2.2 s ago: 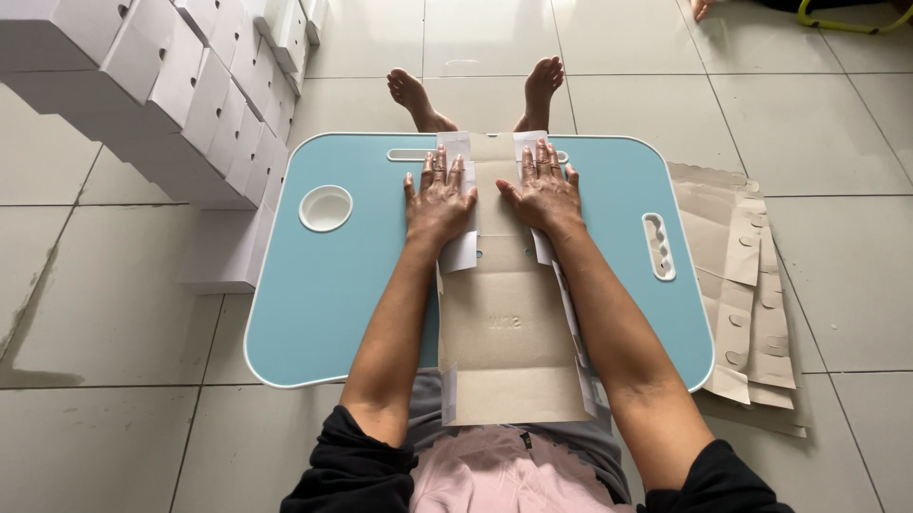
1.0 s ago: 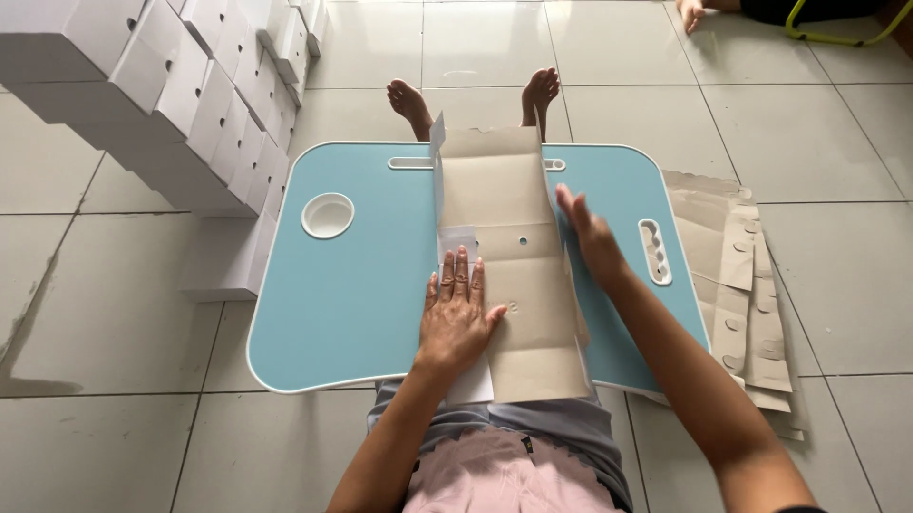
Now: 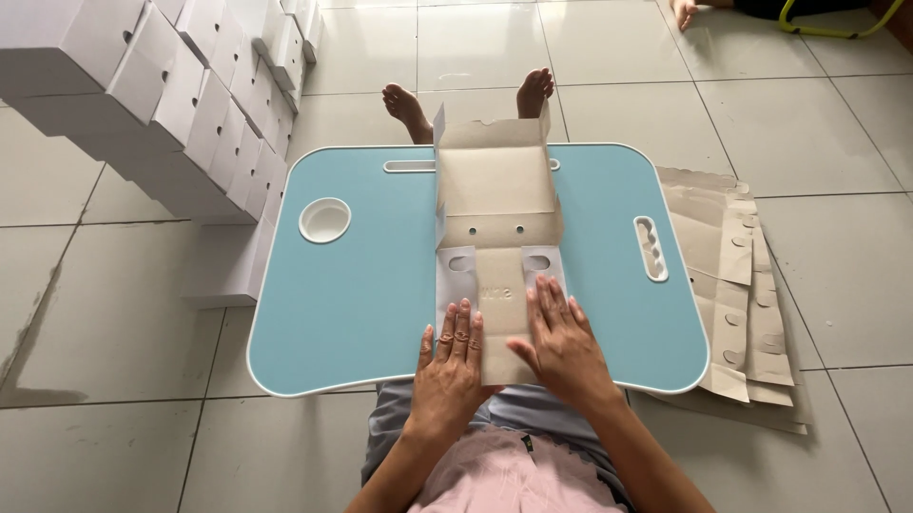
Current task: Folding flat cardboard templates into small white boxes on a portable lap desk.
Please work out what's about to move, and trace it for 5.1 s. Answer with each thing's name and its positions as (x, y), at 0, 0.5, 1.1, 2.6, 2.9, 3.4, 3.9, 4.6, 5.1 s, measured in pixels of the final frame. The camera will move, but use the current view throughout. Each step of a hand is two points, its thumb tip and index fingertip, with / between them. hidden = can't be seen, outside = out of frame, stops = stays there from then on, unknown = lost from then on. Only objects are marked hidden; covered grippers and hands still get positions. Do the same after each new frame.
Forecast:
white cardboard box template: (498, 251) (503, 253) (500, 252) (485, 249) (479, 245) (471, 241) (473, 242) (478, 243) (484, 240)
left hand: (501, 386)/(475, 316) (483, 402)/(472, 364) (449, 359)/(448, 327) (545, 361)/(542, 334) (532, 349)/(536, 322) (527, 340)/(527, 313) (525, 345)/(531, 314) (536, 347)/(540, 317) (459, 299)/(463, 285)
right hand: (511, 341)/(535, 291) (535, 396)/(543, 353) (531, 380)/(534, 343) (549, 307)/(569, 339) (553, 326)/(545, 318) (550, 329)/(547, 306) (550, 325)/(554, 296) (553, 328)/(544, 306) (569, 322)/(557, 305)

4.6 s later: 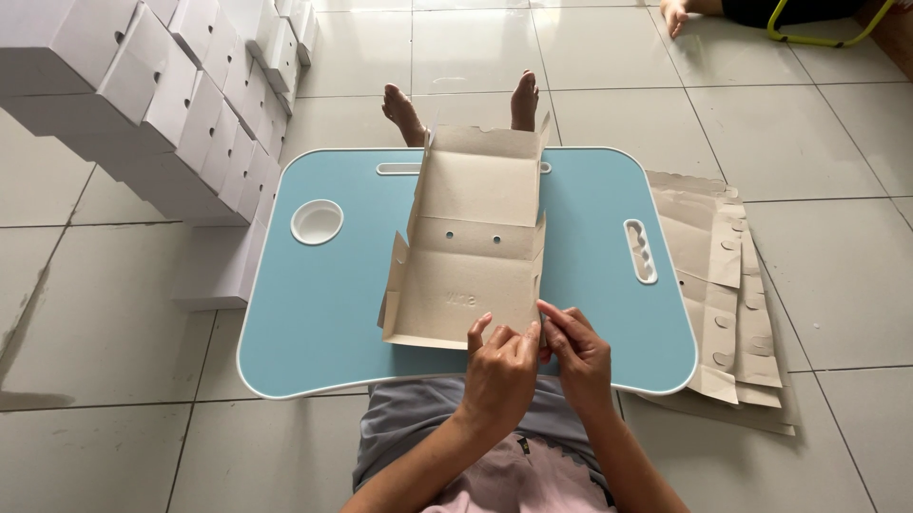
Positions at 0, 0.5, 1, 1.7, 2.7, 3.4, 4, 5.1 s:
white cardboard box template: (472, 245) (479, 242) (496, 240) (505, 240) (513, 240) (511, 238) stops
left hand: (530, 348)/(533, 318) (453, 301)/(458, 287) (448, 312)/(454, 296) (455, 343)/(446, 304) (498, 338)/(486, 312) (490, 335)/(477, 304) (476, 330)/(456, 297) (462, 311)/(445, 281)
right hand: (546, 330)/(538, 307) (562, 323)/(551, 307) (582, 304)/(582, 284) (474, 362)/(463, 333) (503, 350)/(499, 326) (495, 348)/(492, 325) (496, 344)/(490, 319) (482, 352)/(471, 326)

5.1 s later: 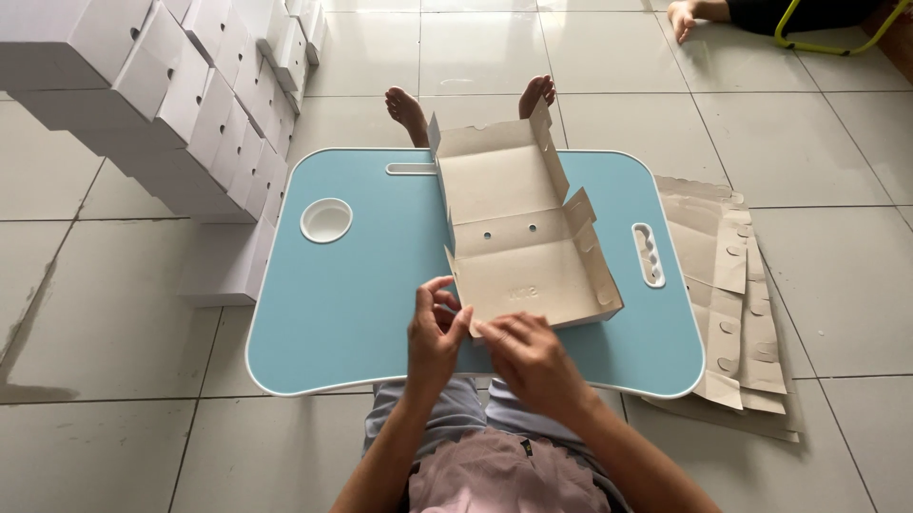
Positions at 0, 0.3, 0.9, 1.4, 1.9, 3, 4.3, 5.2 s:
white cardboard box template: (514, 237) (510, 236) (507, 234) (508, 228) (517, 221) (518, 223) (536, 229) (545, 234)
left hand: (468, 311)/(451, 281) (457, 257)/(454, 231) (589, 197)/(572, 196) (560, 186)/(566, 181) (561, 223)/(569, 212) (568, 233)/(576, 222) (469, 248)/(466, 225) (490, 257)/(465, 231)
right hand: (488, 352)/(478, 326) (600, 211)/(603, 237) (563, 235)/(572, 257) (576, 224)/(579, 251) (592, 217)/(596, 235) (601, 210)/(598, 214) (500, 226)/(502, 216) (516, 269)/(500, 245)

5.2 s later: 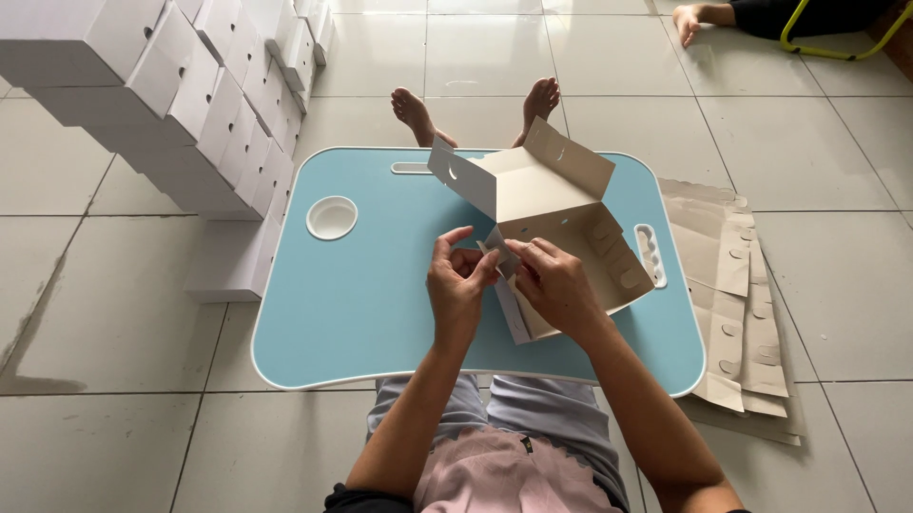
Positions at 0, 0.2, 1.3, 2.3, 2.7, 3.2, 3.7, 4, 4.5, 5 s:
white cardboard box template: (549, 232) (549, 233) (544, 234) (534, 236) (529, 235) (535, 236) (484, 202) (481, 168) (482, 212) (484, 225)
left hand: (494, 254)/(471, 229) (492, 254)/(463, 228) (482, 261)/(458, 240) (487, 250)/(463, 237) (445, 221)/(433, 214) (478, 187)/(476, 188) (434, 153)/(434, 145) (438, 121)/(437, 91) (446, 165)/(426, 165) (431, 173)/(412, 153)
right hand: (520, 267)/(505, 243) (518, 269)/(504, 248) (512, 269)/(502, 255) (499, 290)/(481, 274) (498, 280)/(478, 272) (389, 448)/(365, 408) (423, 508)/(414, 474) (410, 512)/(367, 502) (453, 452)/(431, 454) (543, 224)/(572, 166)

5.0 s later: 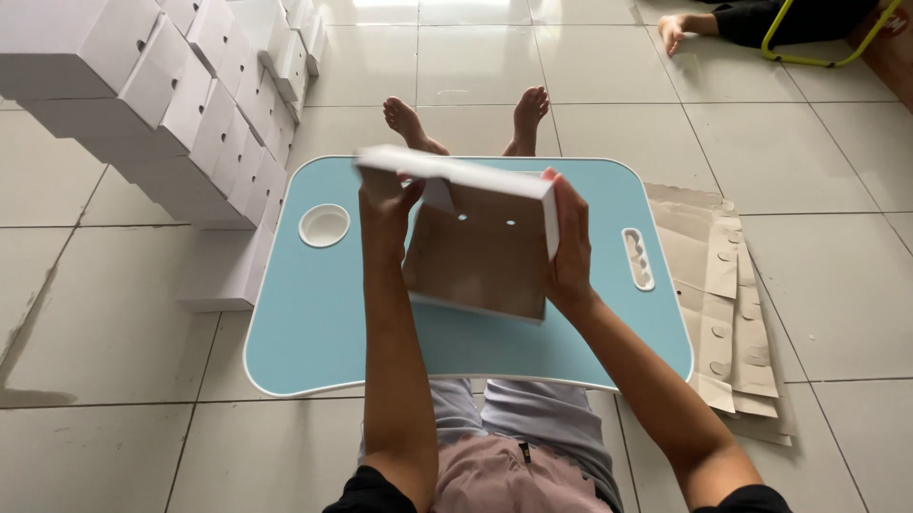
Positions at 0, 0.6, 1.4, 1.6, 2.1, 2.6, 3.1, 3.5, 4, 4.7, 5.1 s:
white cardboard box template: (475, 232) (441, 213) (452, 193) (450, 194) (447, 200) (443, 199) (446, 207) (490, 209) (525, 226) (530, 242) (534, 234)
left hand: (422, 183)/(404, 163) (505, 232)/(490, 226) (505, 216)/(502, 215) (510, 213)/(510, 213) (513, 219)/(515, 212) (512, 216)/(513, 214) (521, 231)/(522, 204) (452, 210)/(397, 175) (502, 215)/(442, 154) (496, 248)/(501, 197) (463, 219)/(463, 208)
right hand: (532, 230)/(559, 174) (507, 231)/(508, 194) (517, 213)/(521, 211) (523, 212)/(522, 207) (521, 211)/(523, 206) (516, 214)/(519, 204) (513, 221)/(523, 198) (576, 187)/(589, 165) (634, 163)/(635, 177) (552, 197)/(545, 208) (515, 192)/(532, 207)

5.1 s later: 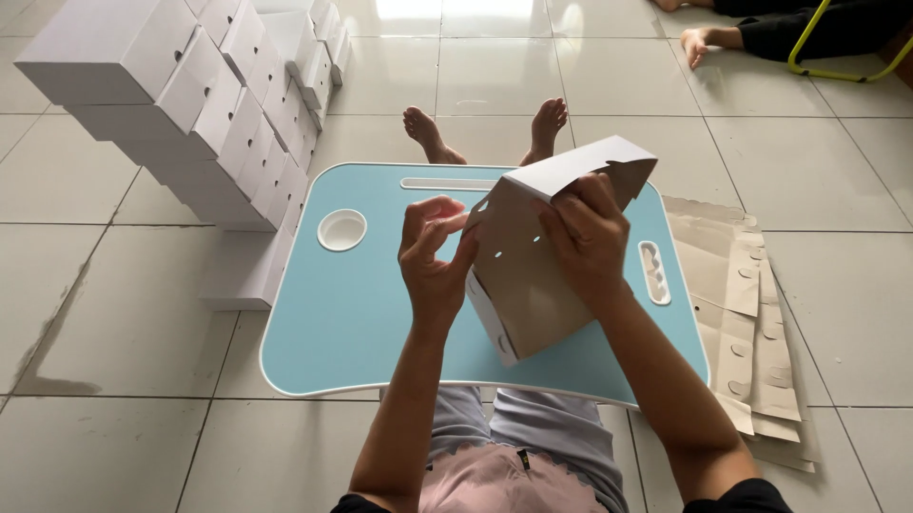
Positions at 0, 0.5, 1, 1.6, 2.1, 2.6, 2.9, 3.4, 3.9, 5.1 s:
white cardboard box template: (549, 242) (563, 238) (564, 235) (576, 242) (567, 238) (558, 244) (528, 241) (502, 245) (507, 252) (508, 256)
left hand: (478, 226)/(480, 214) (494, 221)/(494, 211) (499, 227)/(499, 216) (509, 241)/(496, 236) (539, 261)/(478, 188) (484, 241)/(461, 191) (459, 224)/(455, 196) (426, 219)/(431, 213) (429, 229)/(446, 192) (507, 263)/(499, 224)
right hand: (532, 201)/(548, 216) (526, 223)/(513, 221) (524, 231)/(516, 228) (533, 239)/(526, 234) (525, 237)/(519, 214) (650, 245)/(655, 252) (575, 270)/(581, 239) (569, 224)/(570, 225) (554, 246)/(553, 201) (531, 250)/(529, 209)

